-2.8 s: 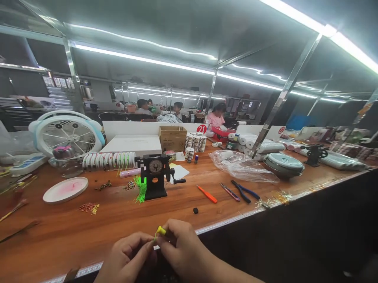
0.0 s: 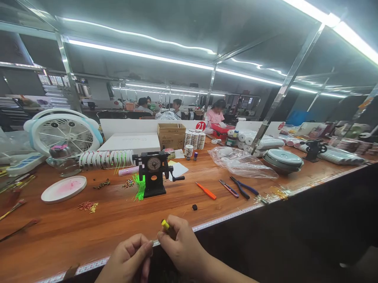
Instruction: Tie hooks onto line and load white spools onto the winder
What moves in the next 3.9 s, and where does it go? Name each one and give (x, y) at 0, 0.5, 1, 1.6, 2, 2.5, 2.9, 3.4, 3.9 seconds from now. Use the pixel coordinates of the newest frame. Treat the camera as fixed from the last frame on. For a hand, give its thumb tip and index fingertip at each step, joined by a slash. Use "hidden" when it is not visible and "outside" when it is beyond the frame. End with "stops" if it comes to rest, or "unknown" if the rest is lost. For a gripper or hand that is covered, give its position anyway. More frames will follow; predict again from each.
yellow lighter: (166, 226) (167, 229) (152, 253) (167, 234) (172, 223) (188, 185) (191, 179) (190, 173) (190, 174)
fishing line with green cord loop: (155, 241) (151, 236) (153, 237) (155, 237) (160, 228) (172, 183) (184, 173) (184, 166) (184, 165)
left hand: (156, 238)/(148, 265) (149, 235)/(150, 243) (156, 235)/(156, 247) (157, 235)/(157, 245) (160, 227)/(162, 241) (169, 178)/(166, 181) (185, 169)/(183, 171) (185, 163)/(183, 165) (186, 164)/(185, 166)
right hand: (163, 238)/(170, 241) (155, 241)/(163, 246) (157, 257)/(165, 257) (154, 245)/(164, 249) (159, 234)/(164, 231) (182, 185)/(179, 193) (192, 168)/(187, 183) (189, 166)/(186, 174) (189, 167)/(185, 175)

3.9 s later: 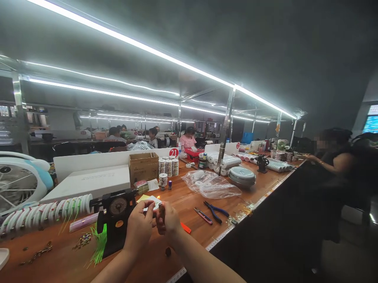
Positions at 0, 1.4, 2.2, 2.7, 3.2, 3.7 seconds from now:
yellow lighter: (162, 213) hidden (195, 224) stops
fishing line with green cord loop: (155, 204) (145, 232) (135, 262) (124, 282) outside outside
left hand: (156, 202)/(156, 204) (146, 233)/(141, 234) (134, 257)/(131, 266) (122, 280)/outside outside outside

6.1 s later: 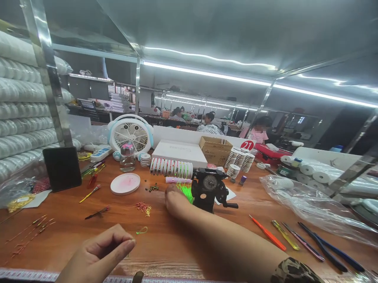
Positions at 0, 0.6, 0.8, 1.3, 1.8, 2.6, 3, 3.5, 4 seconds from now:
fishing line with green cord loop: (141, 231) (184, 179) (190, 176) (190, 163) (190, 164) (194, 172) stops
left hand: (136, 232)/(129, 245) (179, 180)/(173, 189) (188, 179)/(181, 189) (190, 163)/(188, 169) (191, 163)/(189, 169) (195, 174)/(191, 183) (196, 175)/(190, 182) (196, 176)/(190, 184) (193, 176)/(190, 184)
right hand: (166, 200)/(165, 201) (199, 183)/(197, 186) (201, 173)/(200, 176) (196, 162)/(194, 162) (195, 161)/(191, 161) (194, 160)/(191, 162) (194, 161)/(191, 162) (194, 160)/(191, 162) (199, 166)/(189, 165)

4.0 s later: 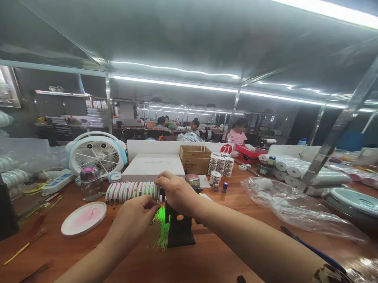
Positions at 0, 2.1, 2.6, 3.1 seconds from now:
left hand: (159, 203)/(157, 213) (144, 269)/(148, 275) unknown

